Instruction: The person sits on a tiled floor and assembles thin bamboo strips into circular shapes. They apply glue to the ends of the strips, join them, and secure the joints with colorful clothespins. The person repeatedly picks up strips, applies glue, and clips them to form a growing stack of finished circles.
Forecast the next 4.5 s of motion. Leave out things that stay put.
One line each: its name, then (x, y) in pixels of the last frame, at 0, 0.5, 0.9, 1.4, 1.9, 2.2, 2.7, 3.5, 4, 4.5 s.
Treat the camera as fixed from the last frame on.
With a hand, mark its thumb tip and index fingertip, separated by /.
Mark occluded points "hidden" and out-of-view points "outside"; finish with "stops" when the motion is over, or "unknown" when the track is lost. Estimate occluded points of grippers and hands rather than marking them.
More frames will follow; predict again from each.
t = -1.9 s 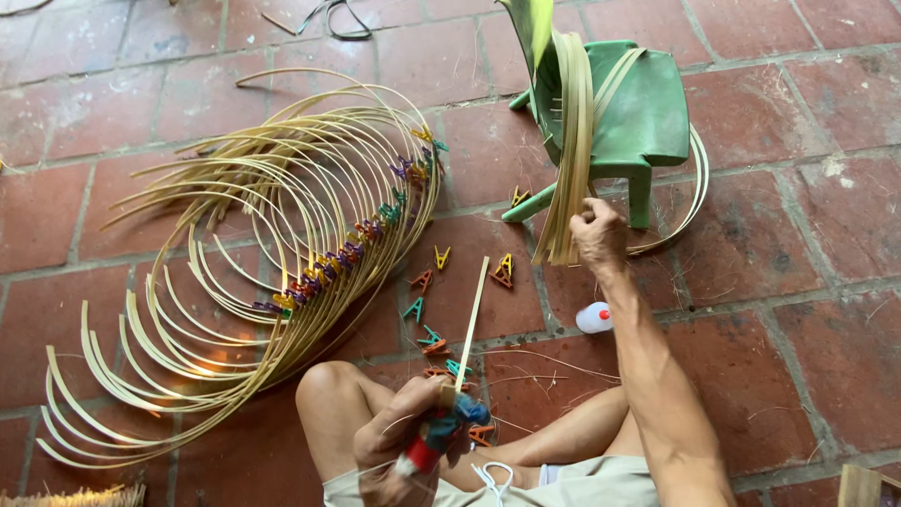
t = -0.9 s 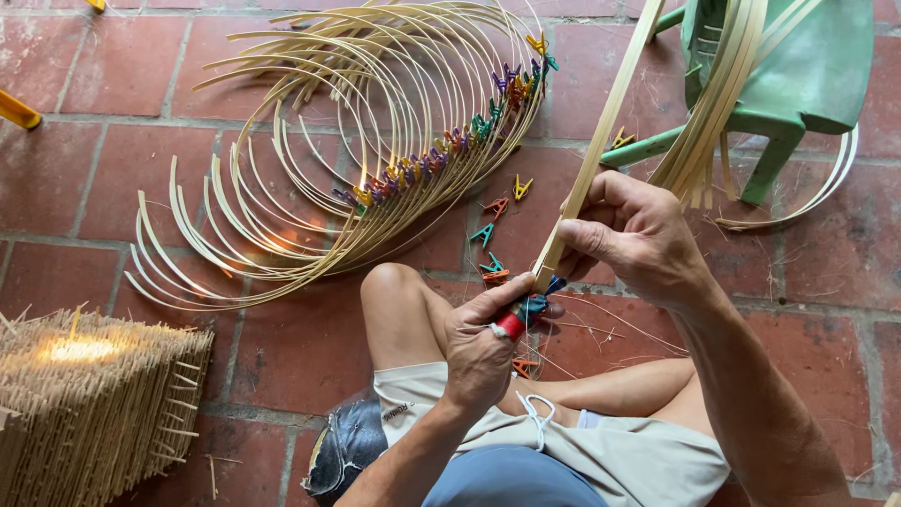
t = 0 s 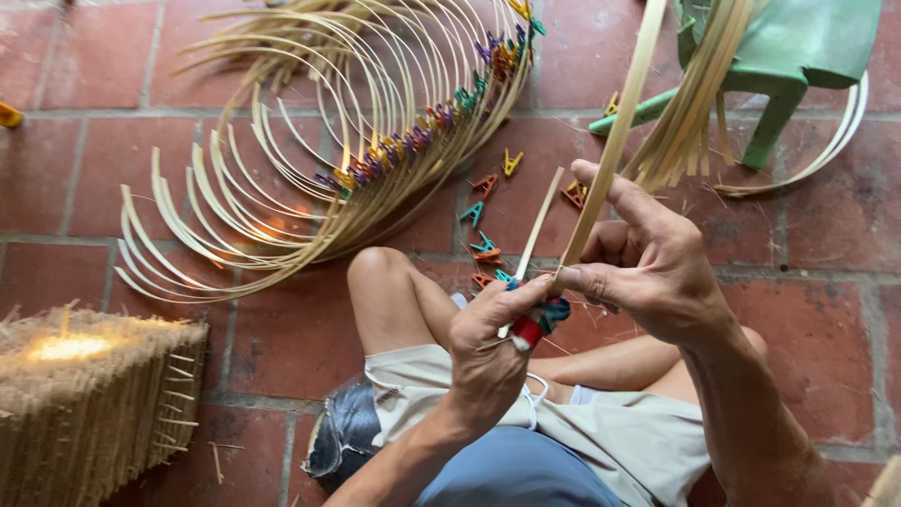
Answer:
white glue bottle with red nozzle: (675, 257) (675, 257) (675, 257) (658, 263) (717, 353) (723, 351) (750, 359) (729, 277) (677, 246) (677, 246)
thin curved bamboo strip: (521, 272) (522, 304) (525, 301) (510, 303) (511, 296) (502, 305) (505, 307) (506, 296) (530, 352) (523, 337)
thin curved bamboo strip: (631, 92) (581, 127) (592, 118) (577, 102) (644, 97) (645, 95) (646, 101) (614, 89) (564, 106) (546, 72)
left hand: (547, 310)/(552, 279) (531, 362)/(538, 316) (542, 365)/(544, 315) (543, 364)/(542, 313) (582, 354)/(588, 303) (586, 361)/(592, 314) (591, 369)/(597, 321) (561, 363)/(562, 326) (517, 374)/(513, 359) (518, 367)/(510, 351)
right hand: (572, 277)/(585, 168) (553, 343)/(560, 254) (647, 276)/(706, 271) (648, 274)/(686, 237) (686, 383)/(718, 304) (702, 390)/(713, 312) (727, 401)/(705, 324) (702, 301)/(746, 243) (656, 269)/(707, 263) (566, 213)/(582, 212)

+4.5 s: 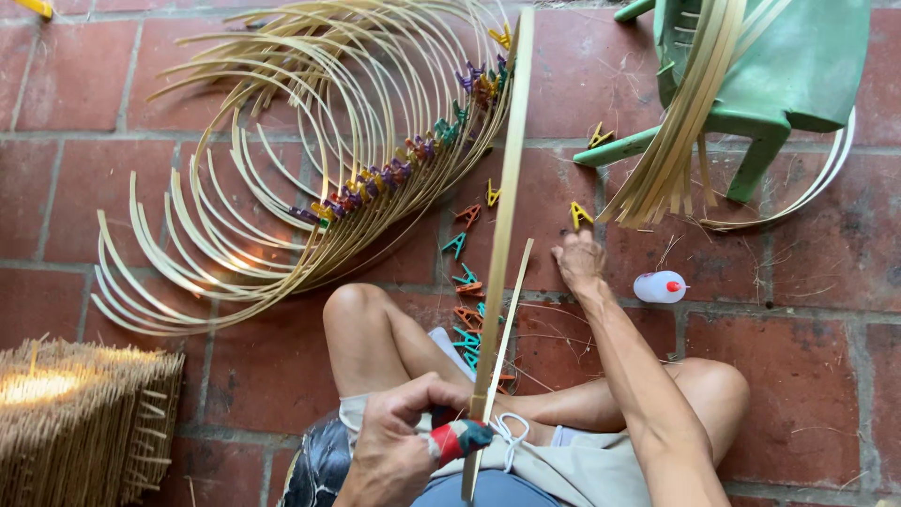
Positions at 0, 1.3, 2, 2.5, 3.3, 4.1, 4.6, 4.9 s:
thin curved bamboo strip: (490, 401) (471, 396) (495, 380) (468, 384) (461, 381) outside (141, 329) (139, 332)
thin curved bamboo strip: (515, 127) (555, 173) (518, 114) (558, 135) (550, 147) (47, 179) (230, 154) (237, 155)
orange clothespin: hidden (521, 430) (517, 416) (518, 459) (512, 496) hidden hidden hidden
yellow clothespin: (580, 214) (580, 214) (557, 250) (577, 290) (401, 451) outside (288, 214) (312, 214)
left hand: (484, 435)/(476, 416) (496, 458)/(503, 415) (472, 444)/(472, 418) (513, 459)/(510, 432) (502, 467)/(510, 440) outside (300, 232)/(296, 232) (309, 236)/(320, 226)
right hand: (551, 244)/(567, 242) (608, 456)/(576, 378) (559, 233)/(567, 232) (592, 294)/(589, 286) (409, 443)/(367, 327) (569, 362)/(575, 346) (573, 370)/(579, 352) (573, 352)/(570, 345)

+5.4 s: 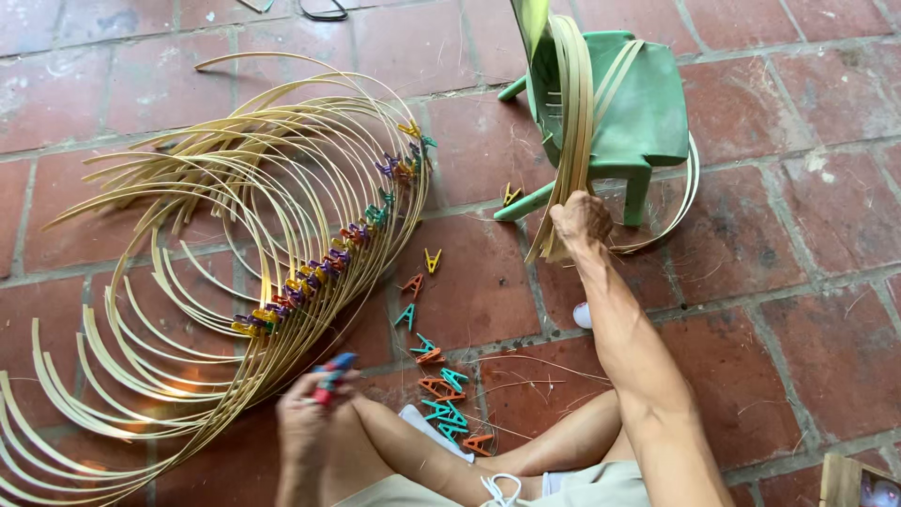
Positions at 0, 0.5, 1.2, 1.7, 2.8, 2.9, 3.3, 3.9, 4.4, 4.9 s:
thin curved bamboo strip: (573, 148) (587, 147) (525, 94) (421, 223) (418, 370) (413, 370) (407, 371) (400, 411) (428, 441) (428, 436)
thin curved bamboo strip: (567, 148) (581, 147) (513, 94) (431, 230) (502, 168) (494, 162) (474, 146) (494, 157) (439, 216) (505, 199)
left hand: (331, 384)/(334, 373) (456, 363)/(466, 361) (530, 143)/(553, 133) outside/(329, 8) (448, 411)/(440, 371) (439, 411)/(436, 370) (434, 402)/(435, 365) (464, 416)/(467, 386) (484, 498)/(475, 447) outside/(502, 456)
right hand: (563, 207)/(571, 216) (572, 215)/(578, 211) (546, 259)/(546, 251) (519, 392)/(518, 381) (504, 236)/(497, 233) (488, 227)/(483, 226) (470, 236)/(464, 230) (481, 377)/(472, 310) (486, 465)/(465, 389) (513, 487)/(501, 389)

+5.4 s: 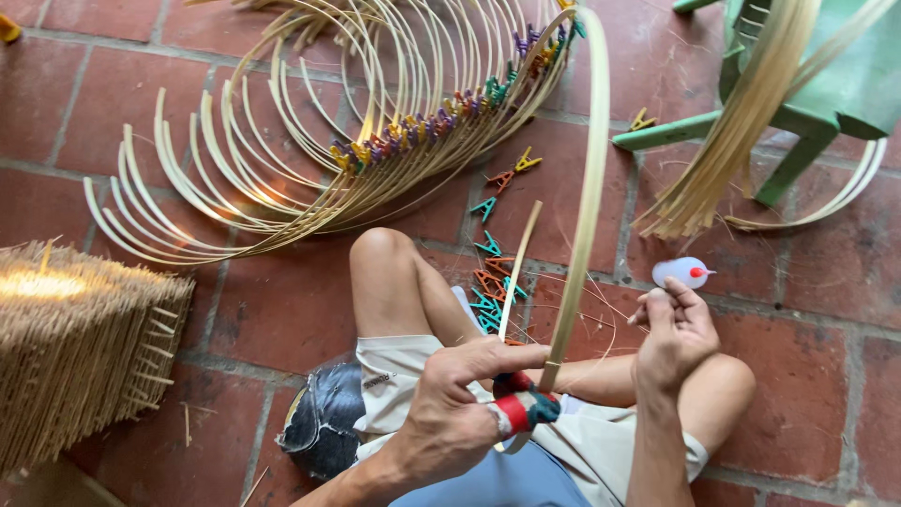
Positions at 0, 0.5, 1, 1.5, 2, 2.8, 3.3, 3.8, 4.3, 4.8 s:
white glue bottle with red nozzle: (680, 273) (684, 270) (745, 404) (742, 435) (766, 453) (756, 450) (722, 334) (654, 296) stops
thin curved bamboo strip: (503, 332) (513, 347) (499, 342) (489, 346) (488, 351) (490, 350) (495, 330) (519, 401) (543, 311) (515, 363)
thin curved bamboo strip: (598, 120) (611, 125) (644, 133) (654, 139) (667, 146) (664, 145) (637, 111) (551, 159) (568, 160) (628, 161)
teal clothespin: (514, 290) (514, 290) (514, 290) (514, 290) (514, 290) (514, 290) (514, 290) (514, 290) (529, 305) (599, 403)
left hand: (546, 415)/(549, 353) (550, 427)/(557, 363) (560, 427)/(579, 365) (579, 428)/(594, 358) (587, 431)/(604, 357) (578, 431)/(595, 360) (551, 407)/(572, 355) (496, 420)/(500, 365) (504, 438)/(516, 383) (541, 436)/(558, 388)
right hand: (658, 291)/(670, 277) (666, 253)/(706, 246) (696, 425)/(788, 375) (730, 456)/(754, 399) (775, 479)/(761, 421) (772, 478)/(741, 439) (688, 351)/(748, 297) (626, 306)/(665, 305) (523, 312)/(530, 300) (617, 443)/(614, 401)

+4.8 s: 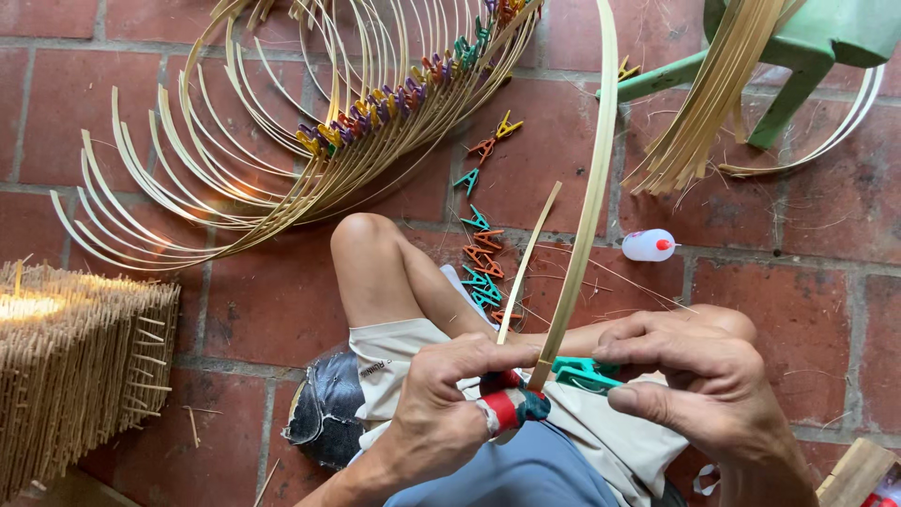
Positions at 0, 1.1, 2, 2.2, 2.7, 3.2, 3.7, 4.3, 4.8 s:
thin curved bamboo strip: (503, 335) (476, 310) (496, 336) (500, 315) (88, 245) (131, 239) hidden hidden hidden
thin curved bamboo strip: (607, 106) (622, 28) (684, 60) (686, 35) (267, 10) outside hidden hidden hidden
thin curved bamboo strip: hidden hidden hidden hidden hidden hidden (736, 99) (368, 56) (419, 216)
teal clothespin: (584, 375) (565, 359) hidden hidden hidden (258, 136) (312, 185) hidden hidden
teal clothespin: (476, 218) (470, 214) (521, 364) (514, 356) (325, 196) (233, 118) (299, 160) stops
left hand: (534, 408)/(548, 357) (527, 390)/(540, 361) (560, 424)/(553, 401) (533, 410)/(545, 384) outside (248, 141)/(243, 148) (264, 182)/(265, 172) (371, 60)/(430, 53) outside
right hand: (613, 407)/(609, 364) (469, 225)/(468, 212) (521, 387)/(513, 359) (536, 401)/(508, 295) (614, 262)/(612, 253) (622, 293)/(623, 284) (704, 144)/(711, 142) (574, 264)/(577, 259) (657, 197)/(659, 188)

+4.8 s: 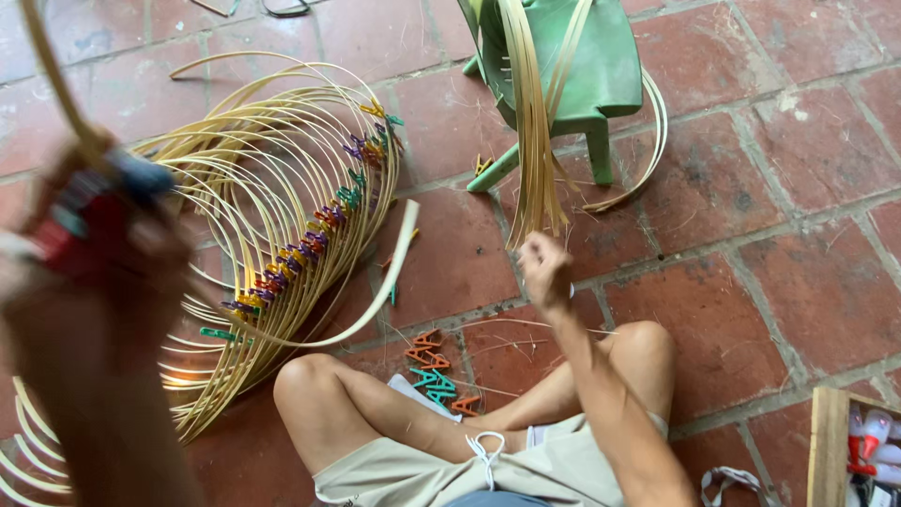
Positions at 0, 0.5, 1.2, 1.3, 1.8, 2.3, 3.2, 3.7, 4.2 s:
thin curved bamboo strip: (296, 344) (359, 355) (422, 341) (416, 339) (410, 294) (409, 352) (450, 385) (442, 372) (421, 377)
thin curved bamboo strip: hidden (539, 143) (524, 106) (449, 142) (404, 164) (431, 175) (442, 220) (446, 205) (444, 200)
left hand: (33, 224)/(95, 178) (280, 348)/(305, 337) (429, 394)/(424, 358) (431, 394)/(420, 360) (407, 391)/(403, 355) (420, 394)/(418, 361) (467, 445)/(468, 401) (469, 421)/(466, 380) (474, 420)/(467, 379)
right hand: (525, 248)/(525, 240) (532, 204)/(540, 206) (513, 217)/(516, 204) (462, 251)/(459, 231) (411, 267)/(414, 255) (430, 351)/(422, 286) (469, 417)/(451, 344) (542, 304)/(576, 283) (536, 320)/(560, 271)

